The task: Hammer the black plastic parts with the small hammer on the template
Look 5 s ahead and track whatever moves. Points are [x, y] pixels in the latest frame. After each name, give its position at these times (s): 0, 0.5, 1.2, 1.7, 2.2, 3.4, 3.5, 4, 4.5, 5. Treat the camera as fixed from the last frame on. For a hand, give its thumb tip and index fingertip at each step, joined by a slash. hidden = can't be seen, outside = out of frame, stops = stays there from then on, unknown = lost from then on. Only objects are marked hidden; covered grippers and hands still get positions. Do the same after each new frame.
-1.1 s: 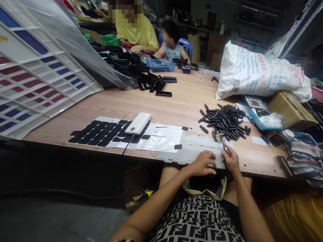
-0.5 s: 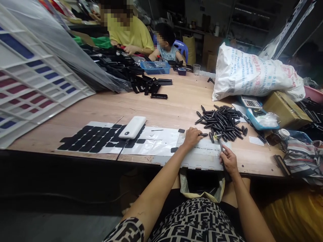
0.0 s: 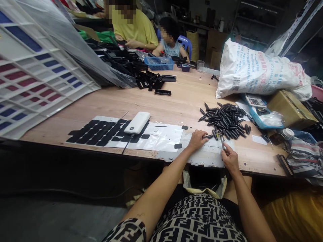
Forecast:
black pen-shaped plastic part: [208, 136] [209, 137] [208, 137] [212, 163] hidden hidden hidden hidden hidden hidden
black pen-shaped plastic part: [215, 135] [215, 135] [215, 135] [215, 135] [214, 135] [212, 139] [212, 139] [211, 139] [214, 142] [206, 164]
left hand: [208, 139]/[208, 136] [208, 139]/[208, 137] [208, 138]/[208, 137] [209, 163]/[211, 162] [218, 135]/[214, 138] [211, 141]/[212, 139] [211, 140]/[212, 139] [211, 140]/[212, 139] [213, 141]/[212, 142] [210, 172]/[211, 167]

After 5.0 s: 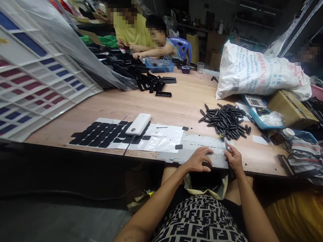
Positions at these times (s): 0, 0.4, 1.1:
small hammer: [227, 149] [234, 149] [233, 148]
black pen-shaped plastic part: [218, 131] [218, 131] [218, 139]
left hand: [211, 172]/[212, 167] [216, 152]/[214, 153] [216, 142]/[214, 141]
right hand: [226, 151]/[226, 143] [232, 150]/[236, 143] [232, 150]/[233, 143]

